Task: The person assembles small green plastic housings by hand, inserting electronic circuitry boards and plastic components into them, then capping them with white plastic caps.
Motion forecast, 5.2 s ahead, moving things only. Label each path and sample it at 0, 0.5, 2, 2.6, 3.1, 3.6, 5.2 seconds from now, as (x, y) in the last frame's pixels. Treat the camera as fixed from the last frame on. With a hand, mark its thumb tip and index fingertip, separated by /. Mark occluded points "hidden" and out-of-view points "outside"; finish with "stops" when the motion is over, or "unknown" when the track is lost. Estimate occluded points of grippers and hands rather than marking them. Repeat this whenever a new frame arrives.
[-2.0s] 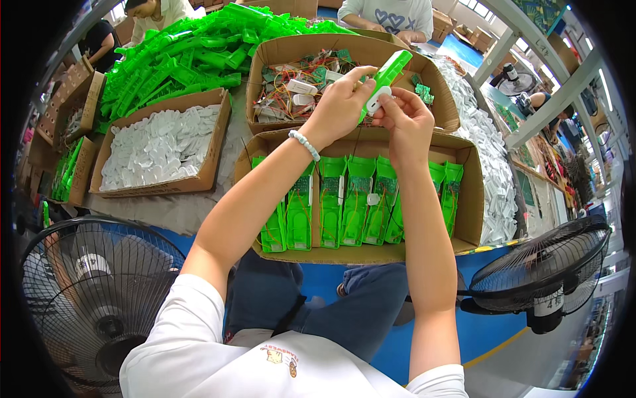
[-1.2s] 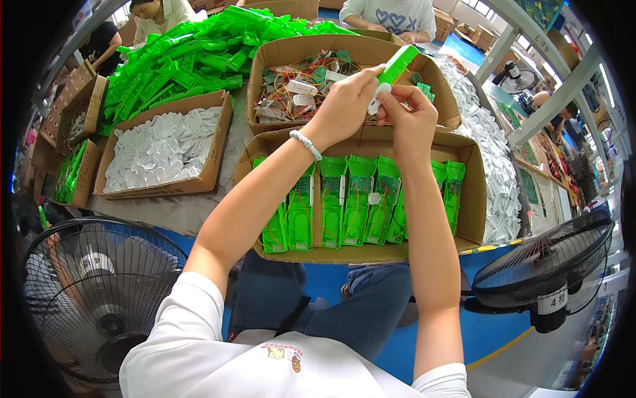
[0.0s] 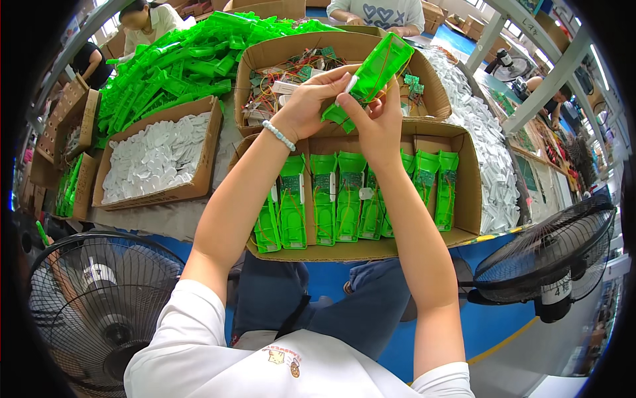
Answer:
right hand: (342, 97)/(374, 64) (342, 95)/(373, 73) (343, 96)/(368, 76) stops

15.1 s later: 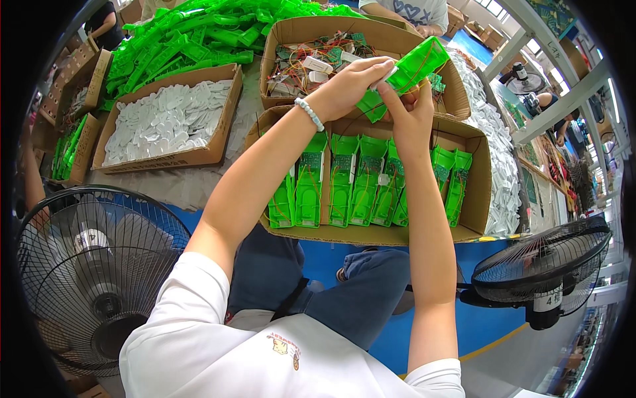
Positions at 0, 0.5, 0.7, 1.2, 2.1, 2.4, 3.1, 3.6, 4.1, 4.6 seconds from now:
green plastic housing with circuit board: (405, 76) (407, 77) (409, 77) (409, 78) (410, 78) (418, 83) (406, 81) (406, 79) (403, 77) (384, 64)
left hand: (388, 64)/(403, 67) (390, 64)/(404, 66) (394, 64)/(405, 65) (393, 66)/(405, 65) (394, 66)/(406, 68) (403, 71)/(413, 72) (393, 67)/(404, 66) (391, 66)/(405, 67) (387, 62)/(403, 66) (371, 47)/(390, 59)
right hand: (381, 86)/(400, 71) (382, 86)/(401, 73) (383, 87)/(402, 74) (383, 88)/(402, 74) (383, 88)/(405, 74) (389, 93)/(413, 76) (382, 89)/(402, 74) (382, 87)/(400, 74) (382, 86)/(398, 73) (393, 86)/(397, 78)

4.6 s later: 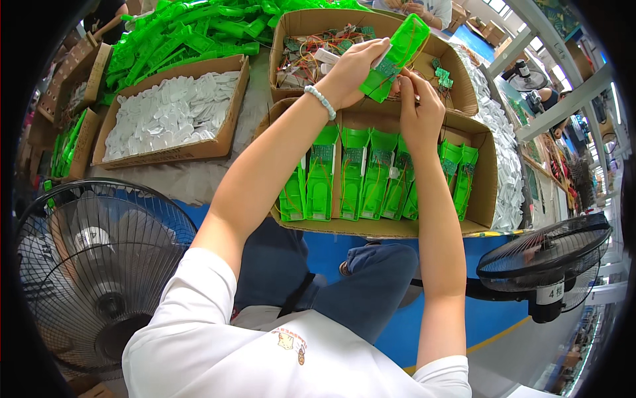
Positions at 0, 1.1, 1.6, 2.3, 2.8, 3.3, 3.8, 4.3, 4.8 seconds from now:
green plastic housing with circuit board: (396, 58) (371, 42) (373, 42) (373, 42) (371, 41) (378, 14) (372, 43) stops
white plastic cap: hidden hidden hidden hidden hidden hidden hidden (204, 105) (210, 91)
left hand: (383, 40)/(402, 53) (356, 30)/(379, 35) (358, 28)/(383, 34) (359, 26)/(385, 33) (355, 30)/(372, 31) (354, 32)/(376, 31) (358, 30)/(381, 32) stops
right hand: (404, 80)/(408, 73) (396, 83)/(398, 65) (399, 75)/(400, 72) (426, 64)/(423, 58) (388, 46)/(386, 41) (299, 35)/(300, 28) (228, 107)/(216, 104) (226, 122)/(218, 112) (215, 96)/(205, 89)

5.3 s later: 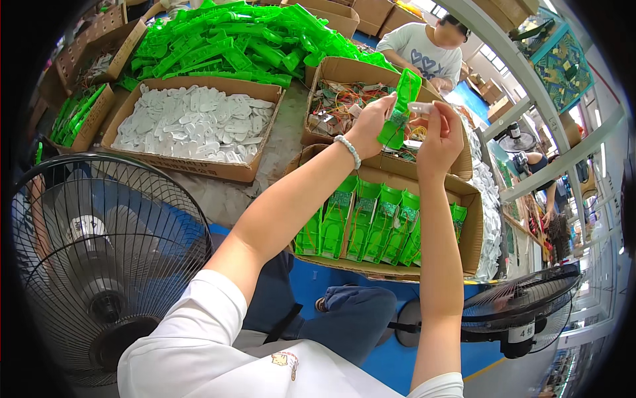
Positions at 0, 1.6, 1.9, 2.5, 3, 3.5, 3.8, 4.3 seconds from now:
white plastic cap: (420, 108) (404, 132) (401, 130) (399, 136) (397, 141) stops
left hand: (392, 95)/(408, 103) (403, 101)/(405, 101) (407, 104)/(409, 104) (408, 107)/(410, 109) stops
right hand: (428, 110)/(427, 103) (405, 135)/(411, 124) (401, 137)/(408, 124) (400, 137)/(405, 124) (401, 137)/(402, 127) stops

